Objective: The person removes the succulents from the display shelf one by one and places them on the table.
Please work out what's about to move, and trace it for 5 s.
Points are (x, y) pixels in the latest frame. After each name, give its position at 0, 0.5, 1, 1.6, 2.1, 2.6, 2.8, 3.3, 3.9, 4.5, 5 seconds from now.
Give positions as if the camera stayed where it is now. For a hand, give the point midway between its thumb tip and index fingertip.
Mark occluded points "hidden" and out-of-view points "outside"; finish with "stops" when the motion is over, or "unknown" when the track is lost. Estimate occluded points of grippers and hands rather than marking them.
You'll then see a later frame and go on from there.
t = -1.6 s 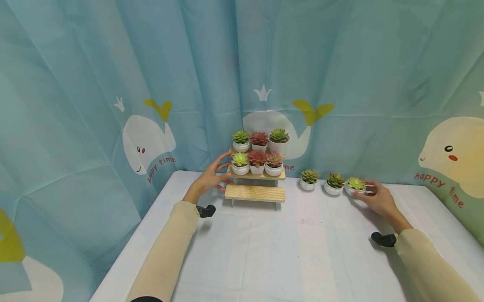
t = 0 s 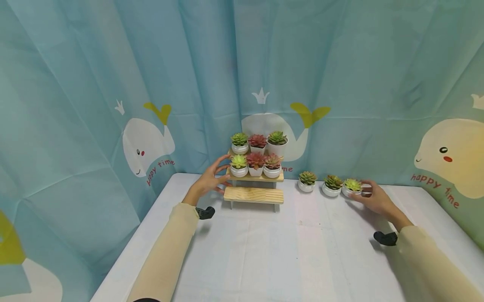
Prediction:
right hand: (357, 188) (360, 183) (355, 176) (336, 165) (316, 162) (296, 161) (289, 162) (280, 165) (274, 167) stops

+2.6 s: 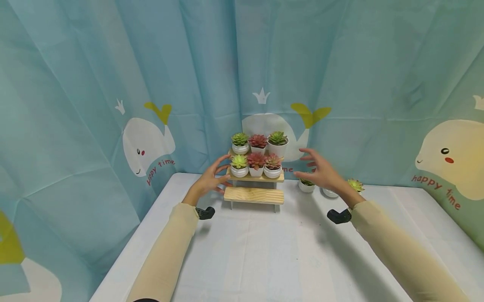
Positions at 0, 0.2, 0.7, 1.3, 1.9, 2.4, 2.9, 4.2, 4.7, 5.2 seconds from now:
pink succulent in round white pot: (272, 166) (272, 166) (272, 166) (272, 166) (273, 166) (272, 166) (274, 165) (297, 176) (303, 184) (307, 195)
right hand: (297, 161) (290, 163) (281, 165) (275, 167) (275, 167) (274, 167) (275, 167) (300, 178) (306, 187) (310, 198)

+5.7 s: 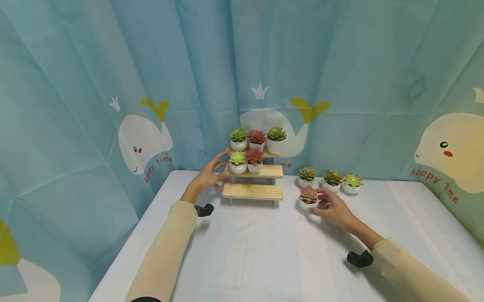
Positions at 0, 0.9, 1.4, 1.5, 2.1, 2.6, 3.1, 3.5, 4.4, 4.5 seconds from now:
right hand: (311, 201) (311, 203) (310, 202) (311, 202) (311, 201) (316, 195) (317, 189) (307, 178) (278, 166) (275, 166)

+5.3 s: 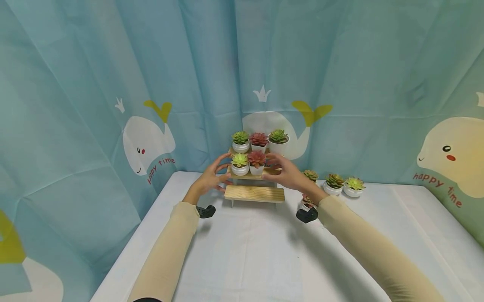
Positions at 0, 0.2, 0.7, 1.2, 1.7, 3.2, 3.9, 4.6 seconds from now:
red succulent in square white pot: (257, 163) (257, 163) (257, 163) (256, 162) (257, 163) (266, 163) (290, 169) (325, 176)
right hand: (262, 166) (262, 166) (261, 165) (261, 165) (260, 166) (270, 165) (294, 171) (328, 177)

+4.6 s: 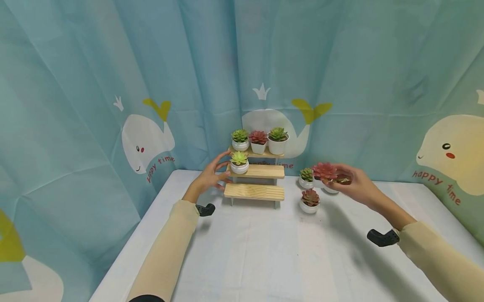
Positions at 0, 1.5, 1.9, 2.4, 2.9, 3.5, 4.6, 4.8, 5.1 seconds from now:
red succulent in square white pot: (324, 174) (339, 199) stops
right hand: (328, 175) (341, 201) (342, 201) (342, 201) (342, 201) (351, 194) (339, 169) (333, 164) (324, 162)

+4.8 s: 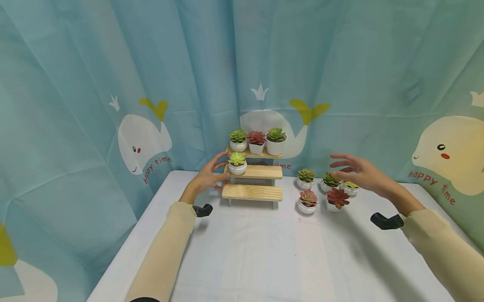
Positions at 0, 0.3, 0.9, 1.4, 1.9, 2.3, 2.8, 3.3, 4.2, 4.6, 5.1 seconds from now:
right hand: (331, 165) (322, 162) (294, 159) (267, 159) (249, 163) (243, 163) stops

